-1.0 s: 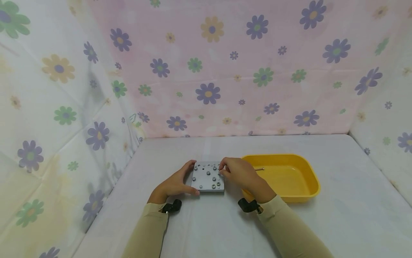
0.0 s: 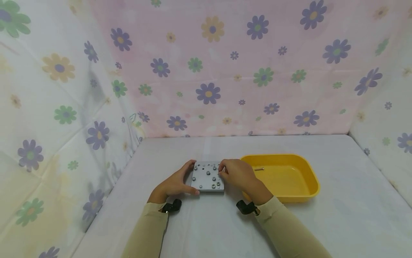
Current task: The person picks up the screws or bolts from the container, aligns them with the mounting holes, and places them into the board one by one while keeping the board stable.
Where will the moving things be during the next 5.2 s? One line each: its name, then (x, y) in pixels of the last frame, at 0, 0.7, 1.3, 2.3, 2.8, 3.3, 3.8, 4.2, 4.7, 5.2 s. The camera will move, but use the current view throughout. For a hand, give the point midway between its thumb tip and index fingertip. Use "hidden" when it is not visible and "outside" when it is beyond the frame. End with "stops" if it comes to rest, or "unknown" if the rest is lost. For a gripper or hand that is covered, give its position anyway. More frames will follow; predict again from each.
right hand: (215, 174) (214, 175) (215, 176) (215, 174) (215, 170) (219, 165) (225, 161) (231, 159) (237, 159) (245, 159)

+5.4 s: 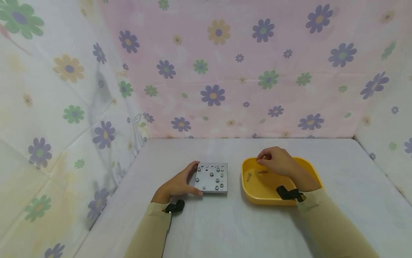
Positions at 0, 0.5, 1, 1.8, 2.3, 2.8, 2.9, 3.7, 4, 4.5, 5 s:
thin silver screw: (263, 172) (263, 172) (263, 172) (262, 173) (262, 173) (262, 173) (263, 174) (263, 172) (265, 172) (262, 169) (259, 162)
right hand: (253, 161) (259, 162) (263, 166) (261, 173) (261, 175) (262, 175) (263, 175) (264, 172) (265, 171) (263, 168) (258, 162)

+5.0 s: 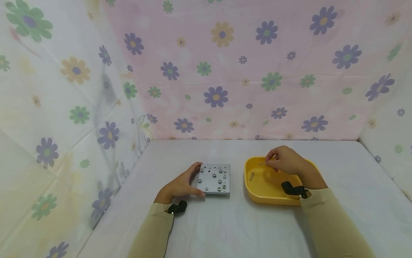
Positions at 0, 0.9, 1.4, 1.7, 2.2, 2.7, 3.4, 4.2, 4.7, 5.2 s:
thin silver screw: (262, 163) (249, 156) (241, 155) (236, 156) (231, 158) (228, 161) (227, 166) stops
right hand: (261, 164) (249, 156) (241, 155) (237, 155) (230, 157) (226, 160) (224, 164) stops

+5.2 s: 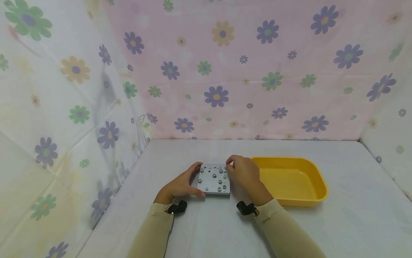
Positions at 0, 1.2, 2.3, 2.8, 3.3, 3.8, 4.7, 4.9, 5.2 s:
right hand: (223, 166) (221, 165) (234, 162) (241, 165) (246, 166) (249, 169) (250, 173) stops

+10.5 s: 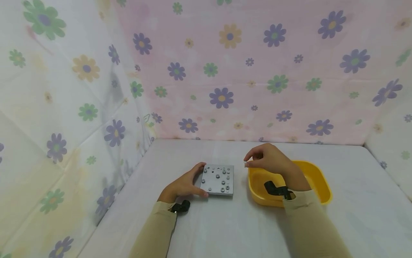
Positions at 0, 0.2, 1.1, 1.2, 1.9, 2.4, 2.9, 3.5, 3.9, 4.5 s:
thicker silver screw: (246, 163) (242, 161) (220, 157) (217, 160) (213, 165) (212, 167) stops
right hand: (241, 163) (237, 162) (215, 158) (213, 160) (209, 164) stops

